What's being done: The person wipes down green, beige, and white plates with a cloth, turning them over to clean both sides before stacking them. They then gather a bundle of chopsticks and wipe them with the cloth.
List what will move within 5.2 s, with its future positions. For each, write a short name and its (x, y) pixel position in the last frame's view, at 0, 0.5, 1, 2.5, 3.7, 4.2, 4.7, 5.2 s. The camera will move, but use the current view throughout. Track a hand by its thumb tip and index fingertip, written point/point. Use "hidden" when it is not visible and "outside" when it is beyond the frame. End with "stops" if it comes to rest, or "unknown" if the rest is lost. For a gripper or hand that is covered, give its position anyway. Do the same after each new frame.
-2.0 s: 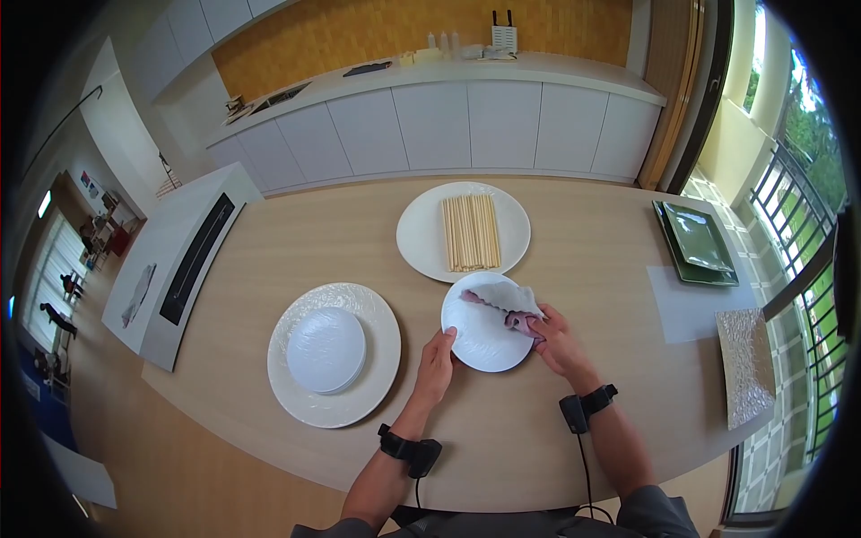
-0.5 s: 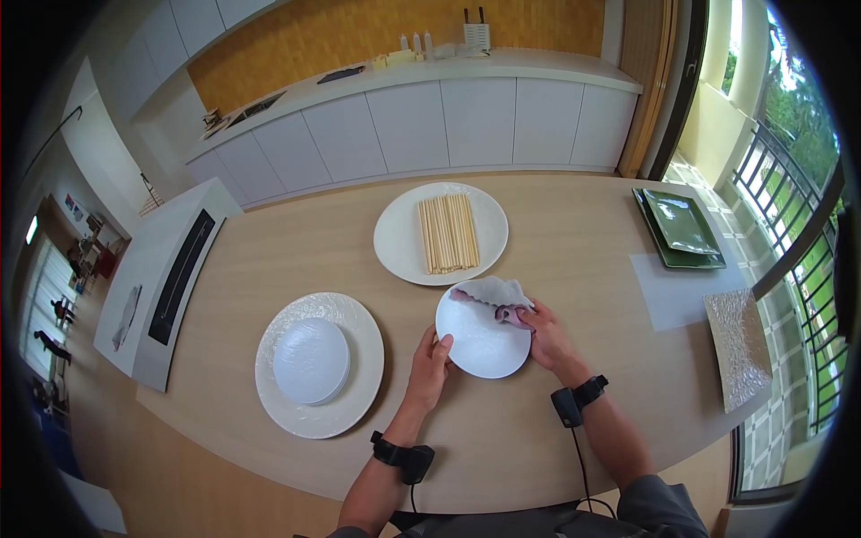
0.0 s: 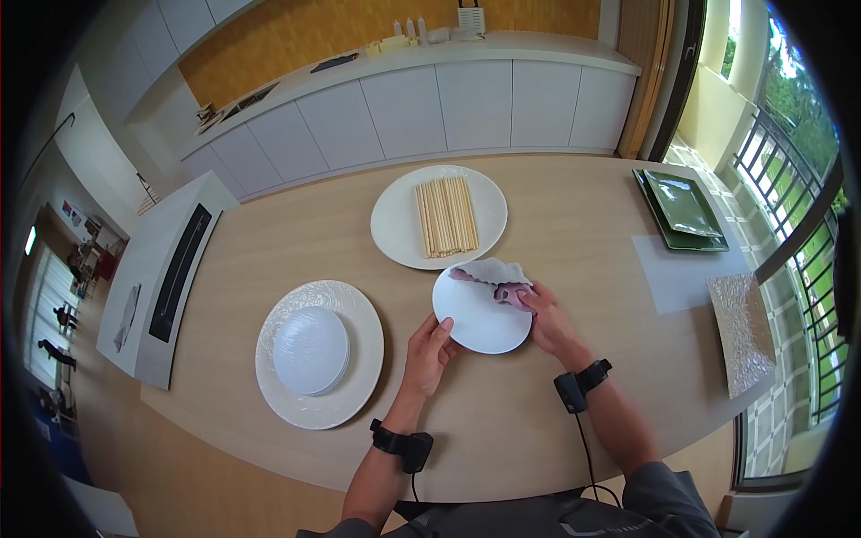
small white plate: (483, 307) (488, 307) (483, 301) (481, 324) (485, 324) (490, 309) stops
left hand: (449, 321)/(459, 310) (459, 322)/(466, 313) (457, 325)/(467, 315) (426, 317)/(452, 314) (432, 315)/(458, 317) (478, 344)/(472, 314) (460, 332)/(471, 325) (452, 322)/(469, 318)

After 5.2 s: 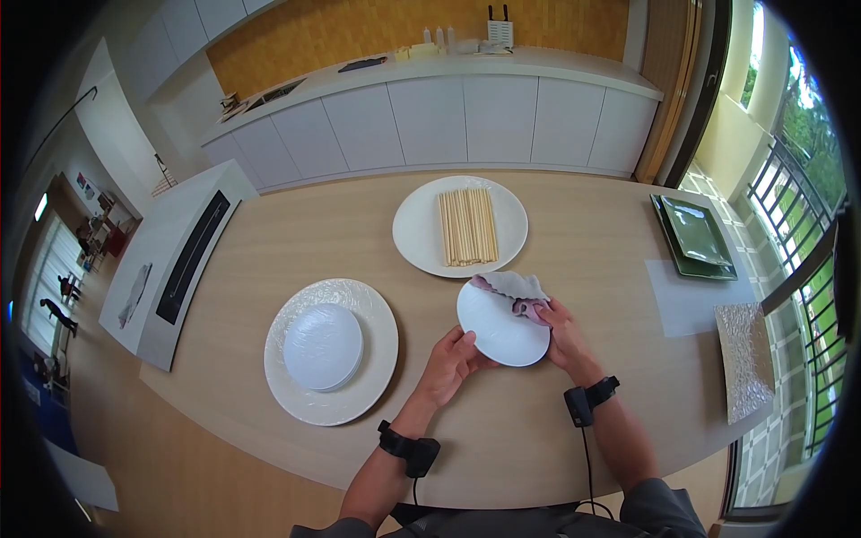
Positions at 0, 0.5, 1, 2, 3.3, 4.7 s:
small white plate: (503, 320) (500, 317) (502, 324) (504, 323) (506, 326) (505, 337)

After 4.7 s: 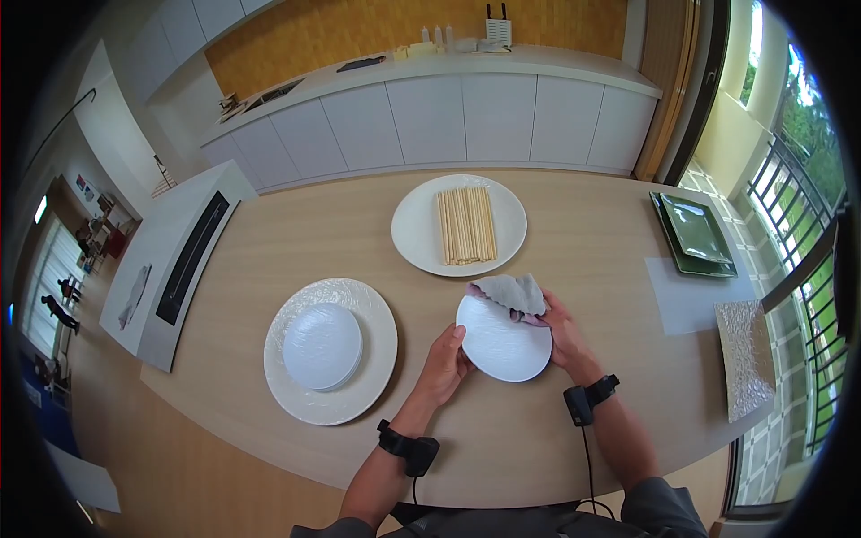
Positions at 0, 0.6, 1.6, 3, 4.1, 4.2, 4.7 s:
small white plate: (503, 335) (502, 341) (510, 353) (473, 322) (459, 311) (460, 312) (474, 321)
pink and grey cloth: (513, 296) (507, 303) (513, 309) (464, 293) (489, 309) (472, 316) (487, 284)
left hand: (458, 324)/(479, 321) (460, 325)/(480, 323) (483, 358)/(485, 343) (439, 317)/(447, 303) (427, 315)/(434, 302) (427, 315)/(435, 303) (440, 320)/(450, 306)
right hand: (535, 307)/(527, 289) (532, 310)/(520, 297) (533, 309)/(518, 301) (481, 346)/(469, 322) (490, 343)/(485, 326) (479, 356)/(470, 337) (495, 329)/(489, 298)

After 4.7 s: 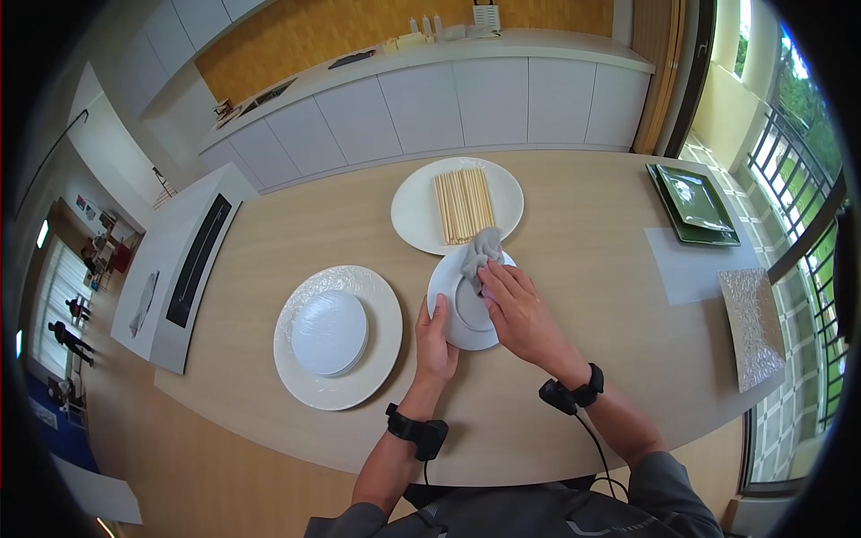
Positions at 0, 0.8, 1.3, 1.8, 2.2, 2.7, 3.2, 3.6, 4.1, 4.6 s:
pink and grey cloth: (482, 258) (471, 303) (489, 266) (494, 301) (475, 311) (487, 278) (483, 290) (477, 296) (486, 272) (497, 305)
right hand: (493, 303)/(484, 272) (472, 331)/(466, 312) (502, 302)/(492, 273) (500, 305)/(505, 297) (478, 326)/(472, 309) (494, 303)/(484, 280) (491, 315)/(480, 297) (488, 323)/(474, 303) (501, 302)/(486, 277) (503, 307)/(505, 292)

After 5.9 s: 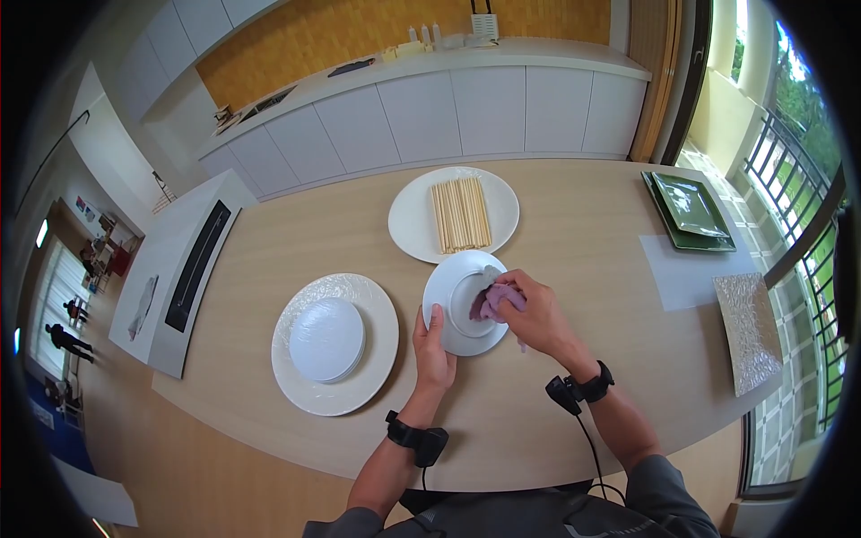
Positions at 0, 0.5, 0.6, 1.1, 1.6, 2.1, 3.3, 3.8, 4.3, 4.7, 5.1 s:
small white plate: (468, 303) (466, 301) (464, 302) (481, 297) (493, 302) (490, 309) (674, 294) (693, 303) stops
pink and grey cloth: (499, 300) (498, 300) (503, 297) (512, 321) (521, 333) (513, 348) (488, 314) (498, 321) stops
left hand: (434, 307)/(444, 293) (439, 308)/(452, 296) (438, 307)/(450, 296) (476, 321)/(478, 306) (477, 344)/(503, 319) (439, 309)/(434, 295) (630, 275)/(624, 272) (658, 285)/(651, 281) (658, 284)/(650, 283) stops
right hand: (501, 299)/(500, 282) (510, 292)/(496, 266) (513, 287)/(497, 264) (529, 280)/(502, 295) (525, 293)/(508, 299) (517, 313)/(506, 313) (503, 307)/(491, 305) (510, 323)/(492, 317) (526, 337)/(510, 328) (519, 326)/(503, 318) (515, 324)/(498, 316)

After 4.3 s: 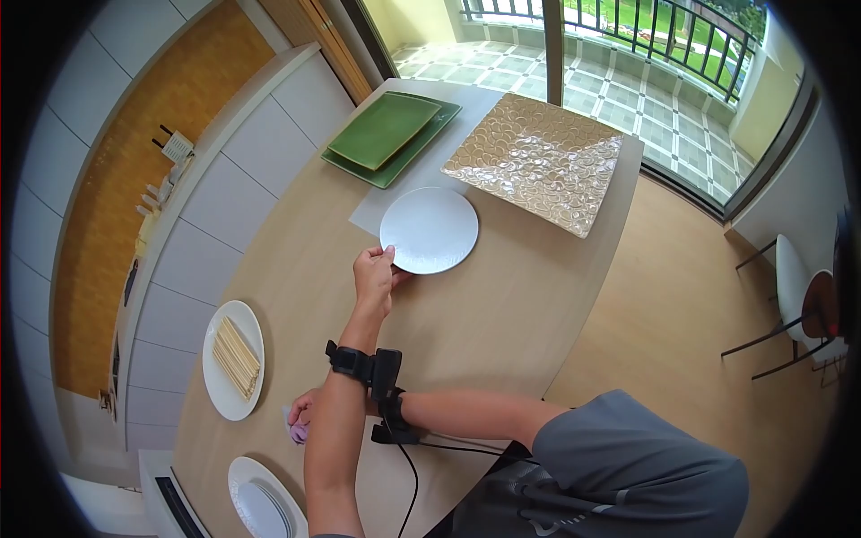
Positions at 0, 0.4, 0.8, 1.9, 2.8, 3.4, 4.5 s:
small white plate: (429, 230) (429, 231) (428, 231) (413, 245) stops
pink and grey cloth: (295, 426) (295, 427) (295, 427) (310, 428) (311, 426) (295, 388) (270, 429)
small white plate: (260, 511) (260, 511) (260, 511) (265, 509) (253, 515) (245, 455) (289, 422)
left hand: (391, 246)/(389, 248) (392, 243)/(387, 252) (395, 244)/(389, 258) (258, 525)/(259, 537) (241, 529)/(247, 536) (230, 478)/(234, 477) (262, 444)/(266, 428)
right hand: (318, 422)/(307, 424) (306, 421)/(296, 423) (301, 423)/(292, 425) (302, 416)/(289, 410) (302, 415)/(291, 408) (288, 387)/(278, 359) (288, 432)/(273, 433)

